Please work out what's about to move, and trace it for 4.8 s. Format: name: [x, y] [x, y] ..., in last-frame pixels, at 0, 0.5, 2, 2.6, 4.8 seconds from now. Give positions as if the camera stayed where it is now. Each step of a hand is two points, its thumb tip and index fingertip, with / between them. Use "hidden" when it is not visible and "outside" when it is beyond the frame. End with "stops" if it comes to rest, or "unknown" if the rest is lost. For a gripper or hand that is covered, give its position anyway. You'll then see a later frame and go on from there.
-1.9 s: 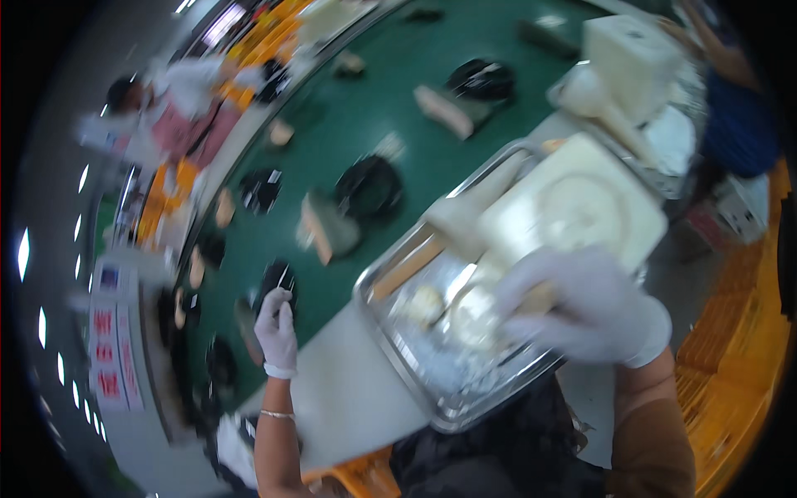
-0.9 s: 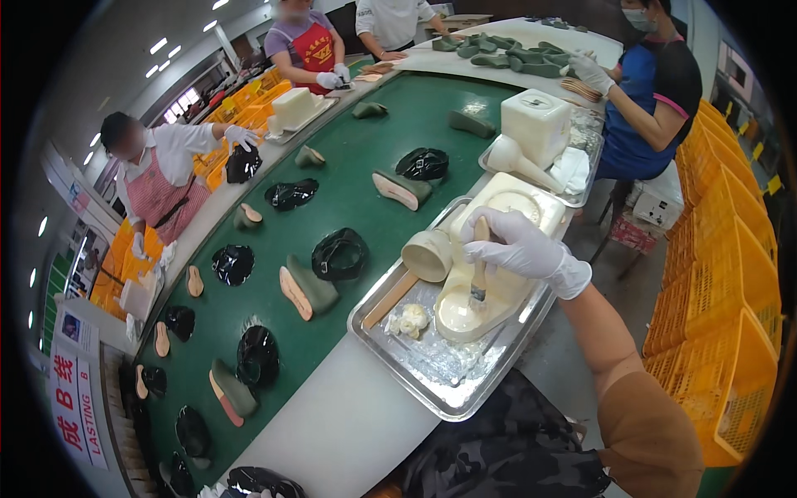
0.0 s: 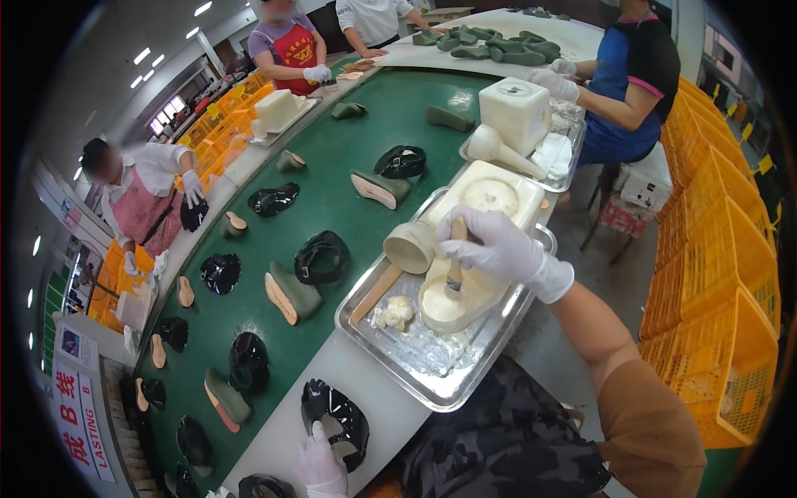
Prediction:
wooden-handled glue brush: [456, 255] [448, 302] [455, 319] [482, 307] [494, 309]
glossy black shoe upper with mesh lining: [336, 421] [344, 428] [429, 394] [403, 391] [436, 386]
left hand: [331, 449]/[318, 425] [325, 445]/[323, 424] [402, 414]/[414, 391] [386, 417]/[380, 390] [420, 372]/[400, 366]
right hand: [446, 248]/[448, 240] [454, 309]/[448, 298] [456, 321]/[441, 320] [494, 303]/[484, 296] [473, 316]/[478, 299]

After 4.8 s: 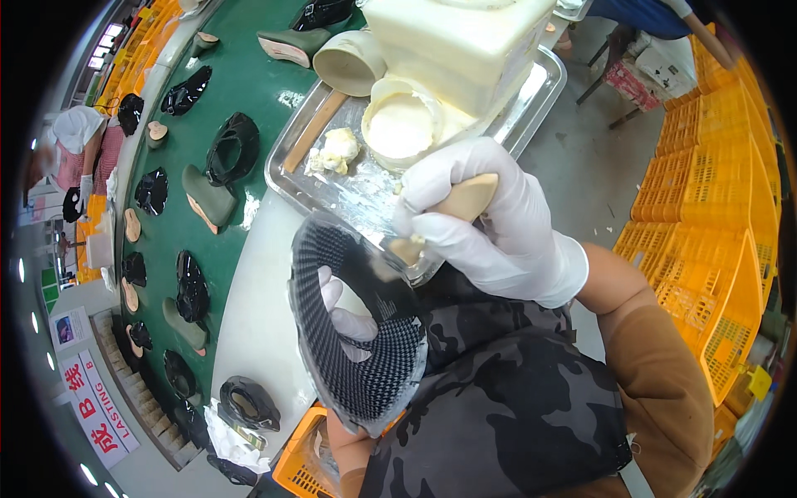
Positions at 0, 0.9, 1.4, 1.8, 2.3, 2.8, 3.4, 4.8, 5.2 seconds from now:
wooden-handled glue brush: [442, 218] [424, 203] [391, 1] [380, 18] [422, 23] [364, 34] [417, 112] [449, 148] [461, 151]
glossy black shoe upper with mesh lining: [357, 324] [344, 312] [279, 243] [285, 249] [279, 254] stops
glossy black shoe upper with mesh lining: [250, 402] [250, 402] [250, 402] [250, 402] [250, 402] [244, 405] [238, 345] [379, 295] [344, 293]
left hand: [343, 287]/[320, 276] [329, 302]/[324, 284] [291, 270]/[275, 252] [301, 275]/[281, 255] [253, 382]/[234, 378] [240, 424]/[227, 416] [238, 377]/[229, 356] [373, 305]/[386, 266] [343, 312]/[336, 273]
right hand: [402, 229]/[410, 198] [404, 205]/[416, 183] outside outside outside outside [409, 128]/[401, 107] [419, 182]/[419, 159] [463, 149]/[444, 129]

